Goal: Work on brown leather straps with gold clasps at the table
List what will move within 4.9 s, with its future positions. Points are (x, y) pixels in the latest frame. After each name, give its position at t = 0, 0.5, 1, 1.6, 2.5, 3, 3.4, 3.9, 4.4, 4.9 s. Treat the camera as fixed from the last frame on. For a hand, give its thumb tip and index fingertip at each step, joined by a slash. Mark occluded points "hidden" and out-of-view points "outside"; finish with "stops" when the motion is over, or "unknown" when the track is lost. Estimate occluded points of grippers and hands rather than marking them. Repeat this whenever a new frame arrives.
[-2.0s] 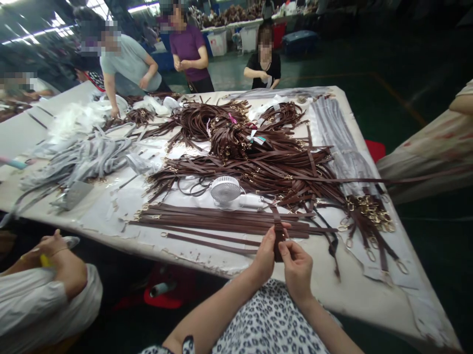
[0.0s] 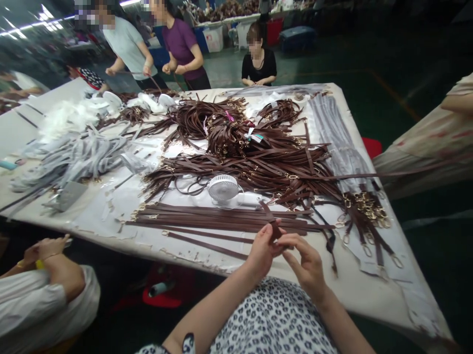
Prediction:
brown leather strap with gold clasp: (275, 232) (270, 235) (274, 238) (270, 236) (268, 235) (272, 234) (270, 236) (274, 232) (273, 236) (273, 249)
left hand: (270, 224)/(278, 220) (265, 225)/(273, 223) (268, 226)/(279, 226) (267, 232)/(270, 235) (269, 240)/(273, 241) (270, 232)/(275, 236) (265, 233)/(275, 234) (273, 235)/(283, 229) (271, 230)/(276, 236) (273, 237)/(282, 239)
right hand: (286, 252)/(280, 247) (284, 240)/(294, 255) (281, 248)/(286, 259) (276, 243)/(276, 246) (278, 242)/(278, 250) (277, 240)/(276, 243) (277, 237)/(275, 242) (280, 237)/(279, 242) (275, 242)/(274, 242) (277, 243)/(280, 249)

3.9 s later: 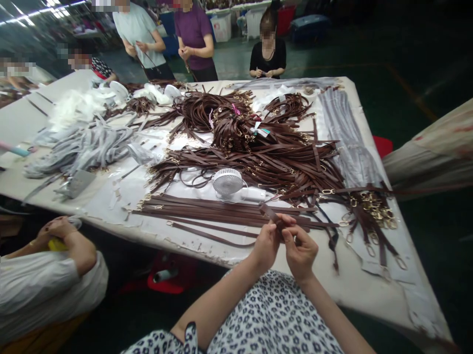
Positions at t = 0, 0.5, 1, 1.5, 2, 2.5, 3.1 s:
brown leather strap with gold clasp: (278, 226) (277, 230) (277, 243) (278, 238) (278, 234) (283, 241) (285, 245)
left hand: (277, 229)/(288, 224) (276, 223)/(280, 230) (277, 231)/(286, 234) (276, 229)/(282, 223) (273, 225)/(282, 229) (280, 230)/(288, 229) (285, 247)/(292, 253)
right hand: (284, 231)/(283, 236) (279, 236)/(277, 236) (281, 237)/(284, 243) (277, 245)/(282, 249) (279, 238)/(277, 243) (284, 231)/(284, 242) (290, 239)/(291, 245)

